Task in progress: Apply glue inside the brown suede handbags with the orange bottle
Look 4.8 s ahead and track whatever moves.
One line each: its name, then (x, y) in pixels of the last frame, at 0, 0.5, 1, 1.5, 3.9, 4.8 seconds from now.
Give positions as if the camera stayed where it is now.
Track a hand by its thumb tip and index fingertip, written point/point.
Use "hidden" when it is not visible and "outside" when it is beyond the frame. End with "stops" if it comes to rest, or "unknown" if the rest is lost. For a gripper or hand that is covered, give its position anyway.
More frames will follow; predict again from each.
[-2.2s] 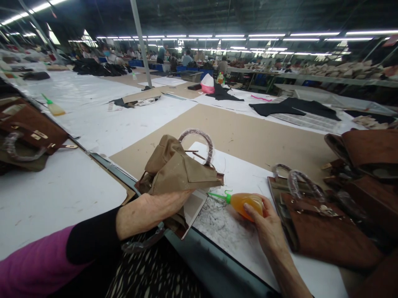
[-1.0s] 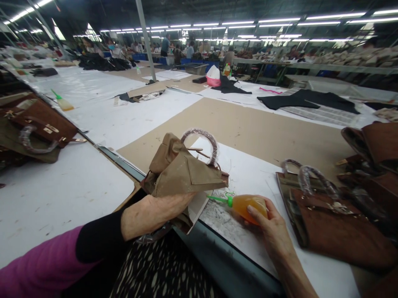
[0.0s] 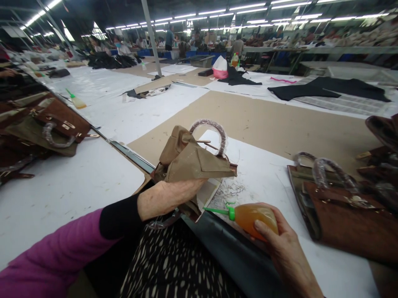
orange glue bottle with green nozzle: (255, 220) (251, 229) (255, 235) (250, 241) outside (281, 125)
brown suede handbag with olive lining: (190, 174) (190, 173) (189, 172) (190, 171) hidden (216, 176)
left hand: (179, 192)/(203, 183) (181, 187)/(204, 178) (181, 187)/(204, 178) (186, 180)/(206, 175) unknown
right hand: (256, 217)/(257, 207) (250, 227)/(252, 214) (257, 228)/(255, 221) (252, 235)/(252, 227) outside/(377, 165) (318, 110)/(278, 117)

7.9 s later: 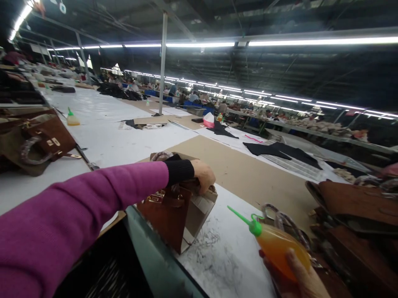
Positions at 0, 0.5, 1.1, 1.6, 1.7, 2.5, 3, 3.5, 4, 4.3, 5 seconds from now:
orange glue bottle with green nozzle: (280, 248) (266, 224) (255, 215) (255, 218) (256, 217) (252, 225) (244, 233) (236, 244) (229, 252) (236, 249) (232, 215)
brown suede handbag with olive lining: (176, 205) (180, 203) (180, 204) (179, 203) (179, 203) (179, 207) (178, 208) (179, 206) (177, 207) (174, 196) (169, 204)
left hand: (199, 194)/(203, 190) (202, 193)/(207, 193) (201, 195)/(205, 193) (201, 195)/(206, 193) (201, 195)/(206, 194) (202, 195)/(206, 193) (201, 195)/(206, 194) (201, 195)/(207, 192) (201, 195)/(206, 195) (199, 185)/(199, 187) (192, 196)/(191, 196)
right hand: (284, 244)/(280, 235) (260, 230)/(276, 213) (250, 219)/(264, 205) (252, 222)/(264, 209) (254, 221)/(267, 208) (249, 228)/(260, 215) (241, 237)/(252, 222) (232, 249)/(242, 233) (228, 256)/(235, 240) (239, 244)/(238, 238) (229, 212)/(237, 208)

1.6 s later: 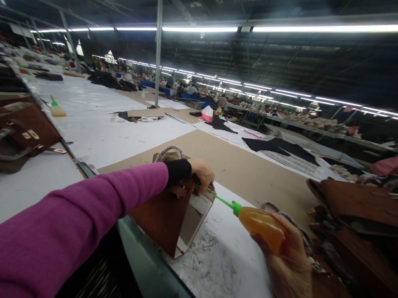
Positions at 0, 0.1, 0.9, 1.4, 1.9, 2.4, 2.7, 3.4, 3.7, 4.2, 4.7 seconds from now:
orange glue bottle with green nozzle: (260, 226) (262, 224) (255, 232) (246, 241) (236, 252) (229, 261) (237, 257) (232, 218) (230, 216) (229, 225) (229, 228)
brown suede handbag with olive lining: (174, 205) (174, 205) (174, 209) (173, 210) (174, 208) (171, 210) (168, 200) (162, 207) (161, 208) (160, 212) (159, 214)
left hand: (198, 196)/(204, 194) (198, 196)/(203, 194) (199, 197)/(204, 193) (199, 196)/(204, 194) (199, 197)/(205, 193) (199, 197)/(204, 196) (196, 187)/(196, 189) (189, 199)/(188, 198) (189, 200)/(189, 200) (186, 203)/(188, 202) (186, 207)/(186, 206)
right hand: (257, 231)/(271, 215) (259, 229)/(274, 214) (252, 236)/(264, 220) (244, 247)/(254, 228) (233, 259)/(243, 239) (228, 267)/(235, 246) (240, 254)/(239, 244) (230, 216)/(238, 209) (228, 215)/(235, 209) (229, 223)/(234, 217) (229, 225)/(233, 220)

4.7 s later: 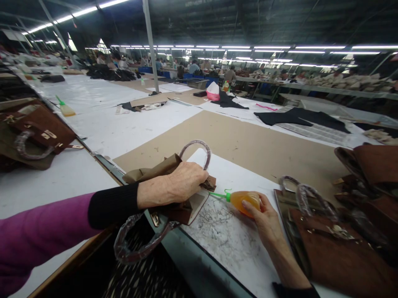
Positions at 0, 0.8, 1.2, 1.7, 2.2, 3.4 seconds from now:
orange glue bottle with green nozzle: (244, 203) (243, 208) (243, 215) (242, 221) (241, 227) (243, 248)
right hand: (244, 200)/(249, 195) (243, 206)/(245, 200) (243, 212)/(242, 204) (241, 219)/(241, 210) (242, 225)/(241, 214) (245, 241)/(240, 230)

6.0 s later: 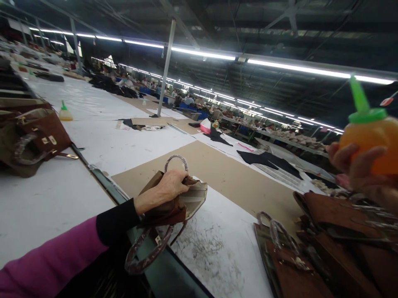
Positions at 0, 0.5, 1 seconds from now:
orange glue bottle with green nozzle: hidden (306, 131) (245, 191)
left hand: (186, 187)/(188, 184) (182, 184)/(183, 182) (178, 182)/(179, 182)

